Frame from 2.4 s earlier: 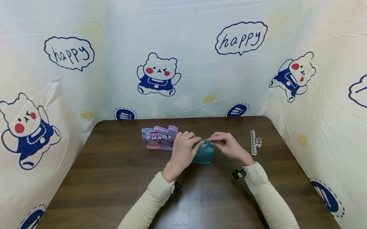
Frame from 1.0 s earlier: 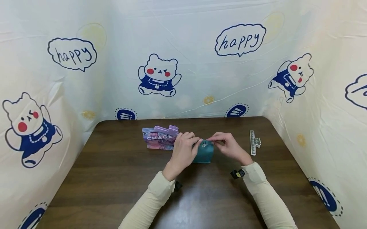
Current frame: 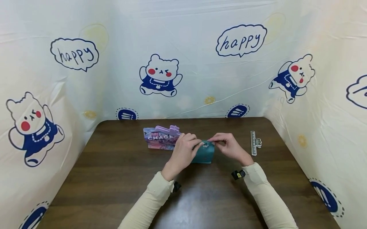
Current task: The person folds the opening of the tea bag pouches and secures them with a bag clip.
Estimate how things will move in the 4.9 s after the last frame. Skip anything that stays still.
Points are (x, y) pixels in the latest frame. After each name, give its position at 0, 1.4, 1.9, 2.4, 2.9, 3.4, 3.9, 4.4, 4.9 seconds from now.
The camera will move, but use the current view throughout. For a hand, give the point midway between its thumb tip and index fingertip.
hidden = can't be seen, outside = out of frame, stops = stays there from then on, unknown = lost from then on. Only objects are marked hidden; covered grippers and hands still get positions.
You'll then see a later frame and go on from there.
white patterned bag clip: (255, 143) (253, 143) (253, 144) (246, 144) (236, 143) (231, 144) (225, 140) (221, 141) (219, 141)
right hand: (205, 143) (247, 137) (248, 142) (241, 140) (233, 141) (227, 142) (222, 140) (220, 140) (218, 141)

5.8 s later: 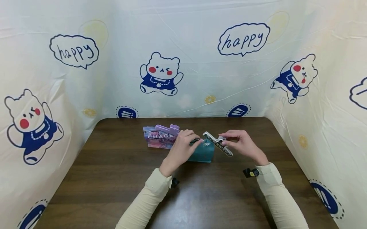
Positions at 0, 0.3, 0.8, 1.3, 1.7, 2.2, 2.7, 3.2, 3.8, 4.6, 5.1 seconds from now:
white patterned bag clip: (218, 143) (218, 142) (219, 141) (218, 140) (215, 139) (213, 139) (211, 139) (210, 138) (207, 136) stops
left hand: (197, 142) (197, 142) (197, 142) (197, 142) (198, 141) (197, 139) (196, 137) (190, 138) (189, 135) stops
right hand: (216, 141) (216, 140) (217, 139) (216, 139) (215, 138) (212, 137) (209, 136) (210, 136) (206, 133) stops

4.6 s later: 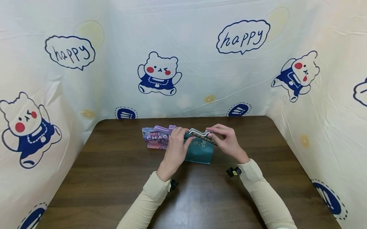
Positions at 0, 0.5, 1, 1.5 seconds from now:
teal tea bag pouch: (199, 149) (199, 150) (200, 149) (206, 146)
white patterned bag clip: (203, 136) (204, 136) (207, 135) (211, 127)
left hand: (188, 135) (189, 134) (193, 136) (199, 127)

